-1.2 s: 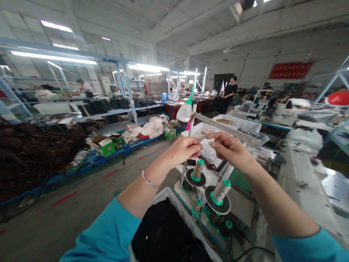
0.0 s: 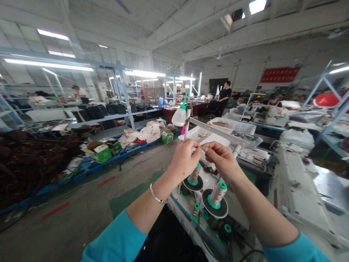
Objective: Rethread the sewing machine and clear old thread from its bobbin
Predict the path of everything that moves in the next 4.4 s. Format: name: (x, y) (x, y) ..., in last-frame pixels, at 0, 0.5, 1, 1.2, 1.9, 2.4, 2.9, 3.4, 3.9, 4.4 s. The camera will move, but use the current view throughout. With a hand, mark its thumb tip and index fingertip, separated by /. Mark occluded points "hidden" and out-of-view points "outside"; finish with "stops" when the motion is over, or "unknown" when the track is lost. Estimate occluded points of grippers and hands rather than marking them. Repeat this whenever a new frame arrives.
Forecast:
translucent oil bottle with green nozzle: (179, 116) (179, 116) (179, 116) (179, 116) (179, 116) (177, 119) (174, 123) (177, 173) (181, 169) (183, 169)
beige thread strand: (202, 147) (206, 148) (203, 152) (204, 151) (202, 150) (215, 158) (227, 165) (246, 176) (250, 182) (249, 183)
left hand: (199, 148)/(200, 150) (207, 154)/(205, 155) (198, 150)/(201, 152) (198, 151)/(201, 150) (187, 141)/(188, 144) unknown
right hand: (204, 148)/(204, 149) (206, 147)/(208, 150) (206, 152)/(206, 155) (208, 152)/(208, 157) (208, 152)/(210, 158) (217, 158)/(217, 165) (229, 166)/(229, 171) (253, 178)/(253, 181) (258, 184)/(256, 188) (257, 185)/(254, 188)

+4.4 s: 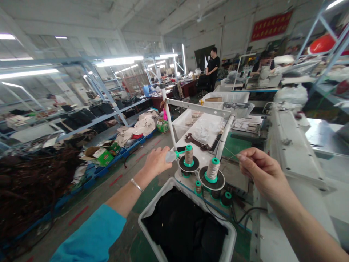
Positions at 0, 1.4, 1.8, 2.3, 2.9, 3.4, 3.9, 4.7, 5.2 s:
translucent oil bottle with green nozzle: (171, 156) (171, 157) (173, 156) (169, 155) (171, 150) (170, 156) (170, 159) (147, 92) (150, 91)
beige thread strand: (233, 156) (231, 157) (228, 157) (228, 157) (224, 158) (220, 159) (221, 160) (223, 173) (223, 177)
left hand: (169, 163)/(168, 152) (169, 164)/(168, 153) (171, 163)/(170, 152) (167, 163)/(166, 152) (168, 157)/(169, 146) (167, 163)/(167, 152) (168, 166)/(168, 155) (155, 95)/(142, 90) (158, 97)/(148, 90)
right hand: (241, 156)/(240, 160) (237, 159)/(236, 161) (234, 158)/(233, 161) (234, 158)/(233, 161) (229, 159)/(229, 162) (226, 160)/(227, 163) (227, 162)/(228, 165) (228, 175)/(226, 181) (229, 180)/(228, 187)

